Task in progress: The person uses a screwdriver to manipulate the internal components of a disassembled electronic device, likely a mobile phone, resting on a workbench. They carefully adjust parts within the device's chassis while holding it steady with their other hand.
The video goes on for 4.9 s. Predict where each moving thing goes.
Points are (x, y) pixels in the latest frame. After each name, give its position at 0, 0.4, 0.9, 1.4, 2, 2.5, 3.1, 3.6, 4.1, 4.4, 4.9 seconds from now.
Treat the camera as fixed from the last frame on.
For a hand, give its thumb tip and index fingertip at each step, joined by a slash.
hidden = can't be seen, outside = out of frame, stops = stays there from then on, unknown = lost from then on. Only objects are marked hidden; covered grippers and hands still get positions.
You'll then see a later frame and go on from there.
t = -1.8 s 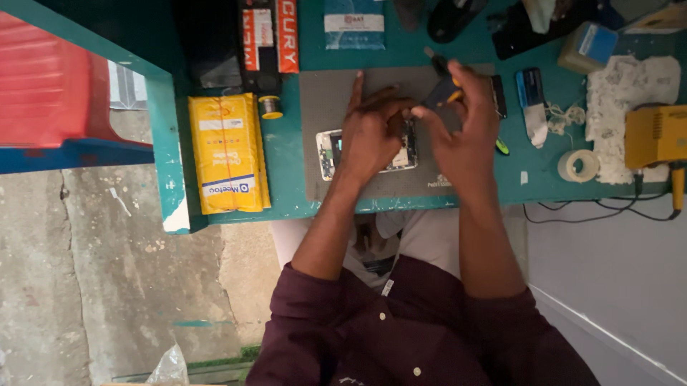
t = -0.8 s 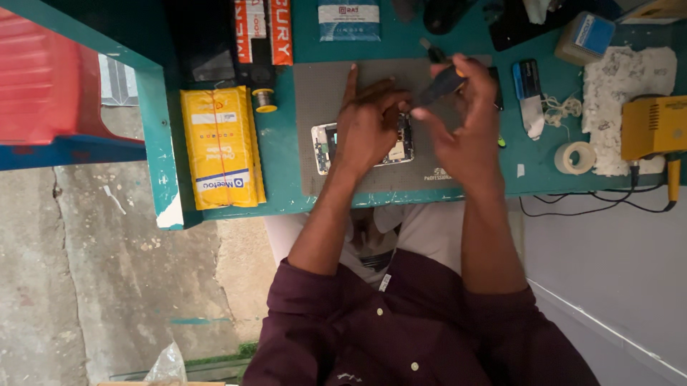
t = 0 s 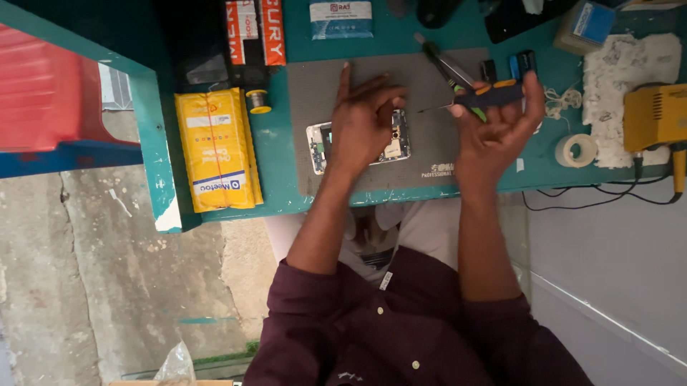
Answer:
black and orange screwdriver: (485, 99) (487, 100) (487, 100) (485, 101) (457, 101) (487, 126) (449, 132) (442, 137) (443, 136) (466, 129) (449, 96)
left hand: (393, 97)/(404, 93) (398, 90)/(401, 82) (392, 158)/(376, 119) (393, 168)/(377, 123) (395, 169)/(381, 127) (394, 166)/(380, 125) stops
right hand: (450, 108)/(527, 81) (450, 109)/(527, 85) (449, 109)/(527, 86) (450, 112)/(532, 78) (442, 128)/(472, 82) (454, 142)/(526, 114) (433, 145)/(480, 118) (429, 146)/(473, 123) (430, 147)/(474, 124) (453, 140)/(519, 117) (438, 117)/(470, 72)

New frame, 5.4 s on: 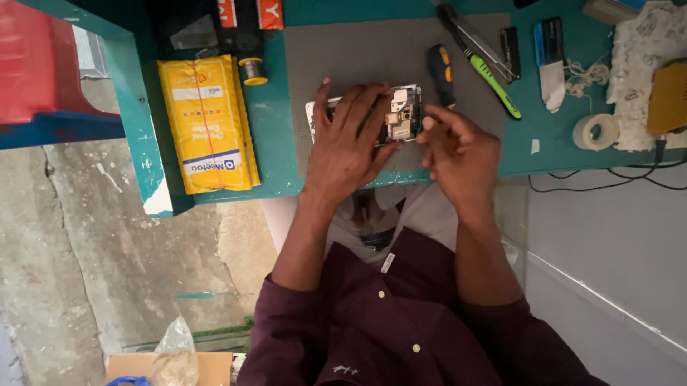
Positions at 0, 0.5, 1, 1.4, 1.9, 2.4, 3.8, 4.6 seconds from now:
black and orange screwdriver: (442, 78) (442, 78) (442, 78) (442, 78) (442, 78) (434, 85) (468, 53) (459, 56)
right hand: (430, 122)/(428, 108) (416, 121)/(425, 104) (416, 119)/(421, 115) (419, 119)/(422, 114) (445, 98)/(460, 79) (435, 105)/(448, 85) (434, 72)/(507, 42) (428, 77)/(494, 42)

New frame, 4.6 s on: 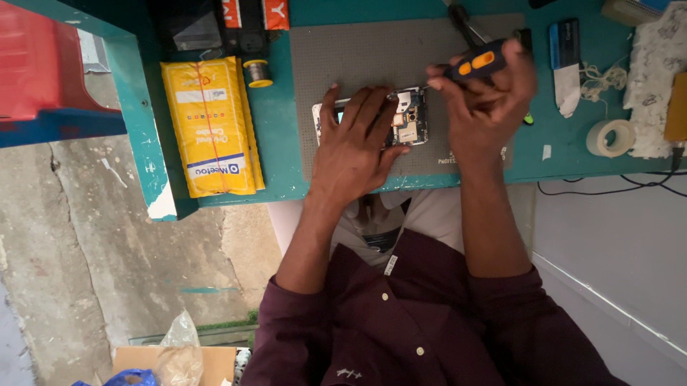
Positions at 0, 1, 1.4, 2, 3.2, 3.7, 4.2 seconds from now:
right hand: (437, 78)/(508, 45) (444, 72)/(518, 43) (436, 76)/(500, 44) (439, 75)/(500, 45) (443, 79)/(519, 58) stops

